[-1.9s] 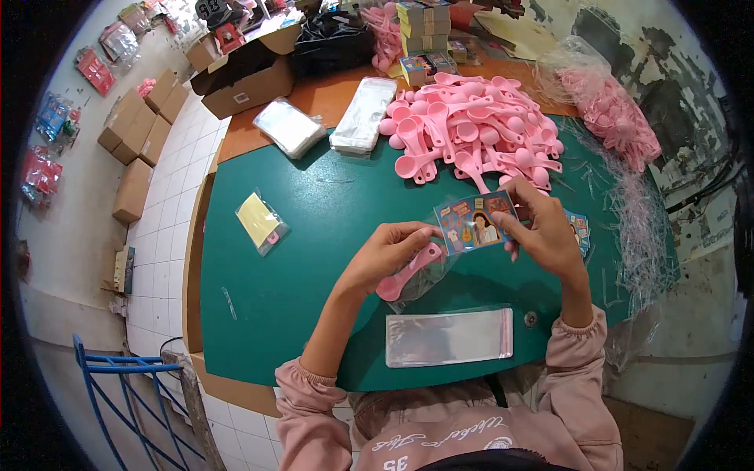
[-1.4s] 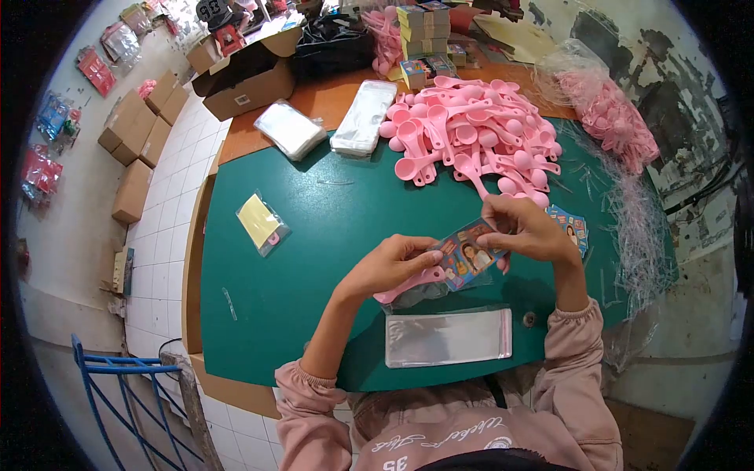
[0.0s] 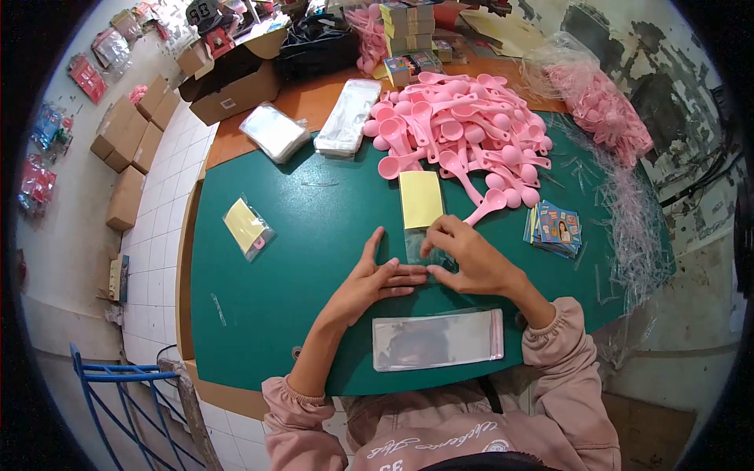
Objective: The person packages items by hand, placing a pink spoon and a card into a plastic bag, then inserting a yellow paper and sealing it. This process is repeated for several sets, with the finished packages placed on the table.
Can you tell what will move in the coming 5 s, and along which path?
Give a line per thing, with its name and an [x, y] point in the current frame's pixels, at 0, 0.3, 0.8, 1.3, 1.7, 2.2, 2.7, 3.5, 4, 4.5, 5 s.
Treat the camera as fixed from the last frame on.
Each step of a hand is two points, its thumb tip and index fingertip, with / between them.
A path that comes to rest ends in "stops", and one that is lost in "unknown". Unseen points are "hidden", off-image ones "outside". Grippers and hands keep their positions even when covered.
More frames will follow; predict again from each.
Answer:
pink plastic spoon: [426, 250] [430, 246] [437, 238] [430, 244] [434, 236] [435, 245] [435, 246] [436, 245] [282, 229] hidden hidden
printed card with yellow back: [421, 199] [421, 204] [422, 208] [417, 213] [418, 208] [417, 216] [413, 218] [413, 215] [261, 204] [189, 229] hidden
clear plastic bag: [422, 220] [424, 223] [424, 224] [420, 230] [420, 225] [418, 222] [415, 224] [414, 222] [264, 209] [193, 229] hidden
sealed spoon package with yellow card: [249, 228] [249, 228] [249, 228] [249, 228] [249, 228] [249, 228] [249, 228] [249, 228] [249, 228] [184, 244] hidden
pile of pink spoons: [461, 130] [461, 130] [461, 130] [461, 130] [461, 130] [461, 130] [461, 130] [461, 130] [461, 130] [462, 123] [470, 146]
left hand: [393, 255]/[382, 232] [399, 257]/[393, 234] [408, 262]/[398, 226] [405, 259]/[416, 257] [397, 255]/[406, 244] [413, 264]/[406, 254] [409, 258]/[395, 251] [407, 260]/[404, 236] [271, 236]/[262, 214] [208, 239]/[194, 227] [316, 242]/[308, 227]
right hand: [433, 272]/[428, 252] [426, 285]/[425, 266] [419, 287]/[424, 279] [591, 167]/[592, 163] [436, 261]/[438, 242] [444, 258]/[443, 254] [442, 248]/[449, 244] [442, 246]/[441, 223] [441, 248]/[434, 236] [376, 154]/[378, 122] [422, 214]/[413, 183]

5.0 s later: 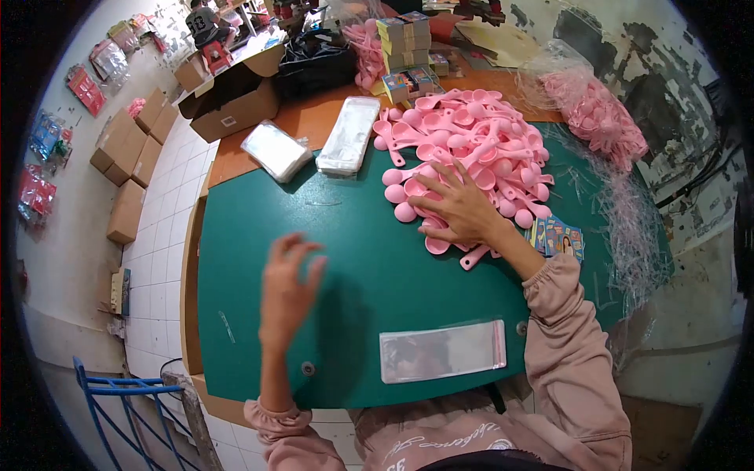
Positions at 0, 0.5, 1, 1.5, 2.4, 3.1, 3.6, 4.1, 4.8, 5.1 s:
pink plastic spoon: hidden hidden [478, 249] [466, 245] [469, 245] [461, 258] [444, 280] [397, 294] [397, 299] [405, 300]
clear plastic bag: hidden [448, 342] [423, 305] [419, 301] [423, 293] [419, 297] [436, 298] [409, 280] [413, 287] [410, 302]
printed card with yellow back: hidden hidden hidden hidden hidden hidden hidden [558, 247] [493, 233] [457, 276]
left hand: [323, 263]/[315, 248] [458, 328]/[460, 316] [428, 282]/[424, 271] [424, 278]/[423, 267] [419, 270]/[429, 268] [422, 274]/[430, 269] [427, 278]/[438, 283] [398, 254]/[419, 263] [411, 260]/[425, 263] [415, 269]/[427, 267]
right hand: [424, 232]/[414, 202] [487, 258]/[475, 249] [496, 224]/[499, 209] [497, 236]/[505, 220] [501, 236]/[511, 219] [486, 247]/[494, 227] [466, 260]/[474, 241] [498, 258]/[491, 225] [526, 223]/[527, 218] [485, 265]/[486, 255]

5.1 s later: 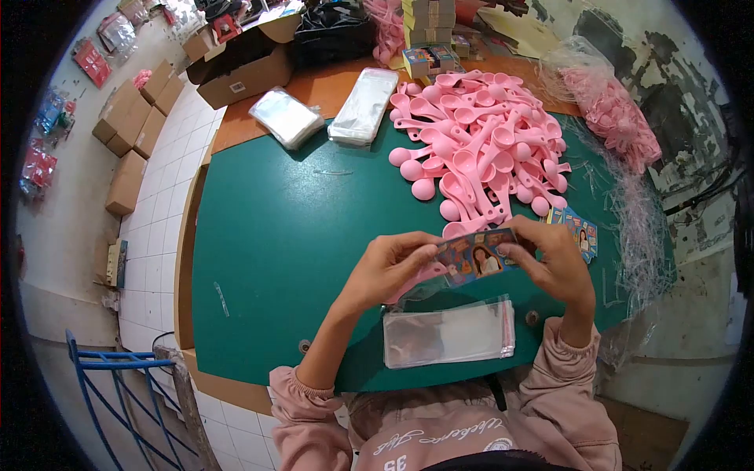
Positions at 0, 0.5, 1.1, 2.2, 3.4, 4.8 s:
pink plastic spoon: [418, 278] [422, 285] [421, 291] hidden [413, 236] [421, 232]
clear plastic bag: [424, 280] [436, 274] [429, 281] [400, 228] [400, 222] [409, 225]
printed card with yellow back: [478, 256] [444, 263] [436, 264] [396, 208] [396, 205] [402, 203]
left hand: [433, 246]/[443, 244] [435, 255]/[443, 220] [435, 264]/[432, 213] [401, 267]/[377, 227] [381, 260]/[379, 231] [388, 265]/[386, 245]
right hand: [507, 247]/[508, 236] [476, 258]/[478, 241] [443, 272]/[440, 260] [408, 245]/[400, 223] [397, 285]/[394, 271] [435, 257]/[434, 244]

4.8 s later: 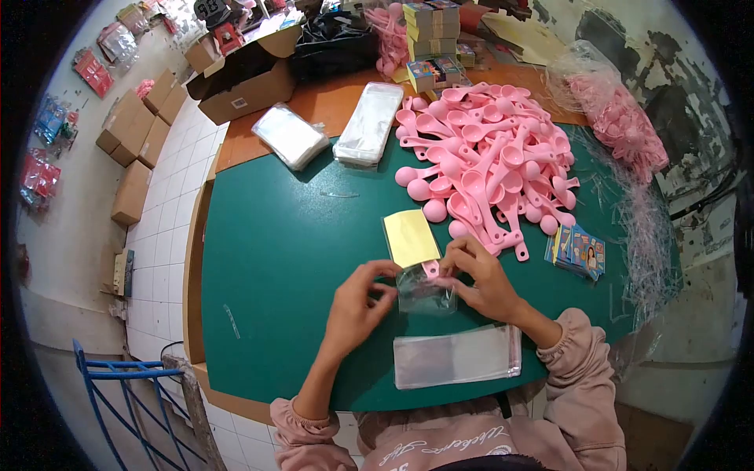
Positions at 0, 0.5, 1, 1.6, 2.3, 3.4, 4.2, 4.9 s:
pink plastic spoon: [430, 266] [431, 277] [427, 274] [428, 275] [212, 270] stops
clear plastic bag: [418, 259] [411, 253] [404, 250] [405, 251] [204, 254] stops
printed card with yellow back: [411, 238] [410, 246] [403, 244] [404, 244] [203, 248] stops
pink plastic spoon: [501, 244] [501, 244] [501, 244] [501, 244] [495, 254] [515, 315] [510, 295] [505, 297]
clear plastic bag: hidden hidden hidden hidden [460, 358] [457, 338] [445, 330] [449, 321]
left hand: [397, 292]/[395, 271] [410, 301]/[401, 290] [404, 291]/[394, 288] [401, 285]/[394, 258] [405, 313]/[406, 296] [458, 320]/[458, 310] [450, 329]/[446, 291] [447, 322]/[450, 286]
right hand: [443, 284]/[443, 271] [440, 278]/[444, 277] [440, 271]/[442, 266] [443, 273]/[434, 252] [520, 257]/[522, 248] [548, 303]/[553, 294] [549, 282]/[554, 266] [549, 277]/[549, 263]

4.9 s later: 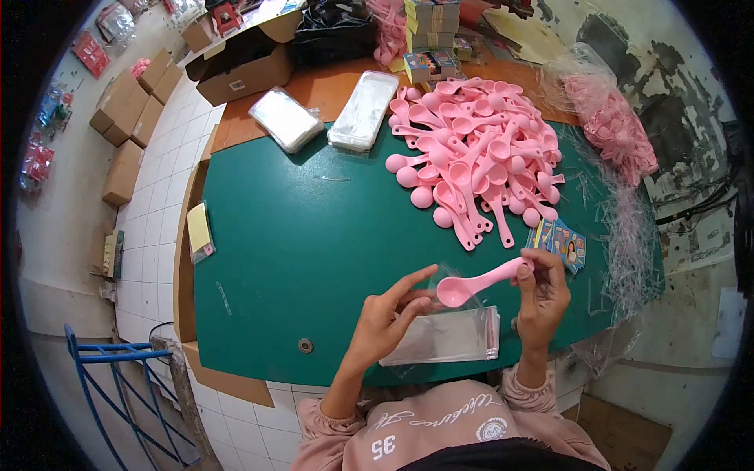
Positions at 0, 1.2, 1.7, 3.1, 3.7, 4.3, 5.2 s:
pink plastic spoon: [483, 281] [436, 306] [403, 309] [440, 317] [431, 283] [429, 293] [436, 284]
clear plastic bag: [430, 300] [441, 297] [423, 285] [446, 309] [413, 273] [411, 277] [418, 270]
printed card with yellow back: hidden [567, 246] [577, 249] [452, 303] [407, 253] [408, 261] [415, 252]
left hand: [428, 302]/[432, 269] [439, 284]/[455, 290] [410, 272]/[430, 273] [405, 317]/[405, 267] [396, 315]/[383, 286] [405, 321]/[389, 283] [402, 313]/[412, 309]
right hand: [525, 265]/[526, 252] [464, 338]/[462, 292] [589, 245]/[600, 239] [483, 306]/[487, 298] [430, 339]/[424, 319] [416, 340]/[418, 330] [438, 326]/[442, 297]

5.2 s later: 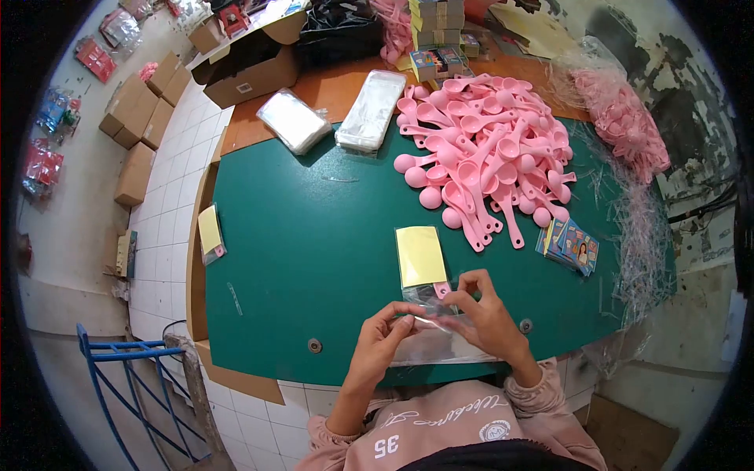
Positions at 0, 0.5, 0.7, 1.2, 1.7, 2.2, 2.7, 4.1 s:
pink plastic spoon: [442, 287] [450, 300] [448, 298] [448, 299] [290, 248] [270, 239] stops
clear plastic bag: [424, 273] [428, 275] [426, 273] [424, 274] [275, 231] [256, 225] stops
printed card with yellow back: [421, 256] [425, 267] [423, 266] [423, 266] [272, 224] [254, 219] stops
pink plastic spoon: hidden hidden hidden hidden [479, 225] [492, 233] [501, 286] [416, 339]
clear plastic bag: hidden hidden hidden hidden [450, 312] [460, 315] [443, 325] [435, 320]
left hand: [409, 315]/[419, 310] [423, 320]/[419, 310] [423, 317]/[417, 311] [421, 310]/[412, 304] [320, 273]/[306, 254] [454, 313]/[457, 293] [454, 313]/[448, 291] [431, 303]/[449, 304]
right hand: [445, 328]/[449, 299] [456, 312]/[461, 306] [450, 303]/[457, 300] [448, 297]/[452, 280] [474, 244]/[483, 223] [508, 259]/[508, 242] [536, 272]/[544, 260] [604, 252]/[614, 244]

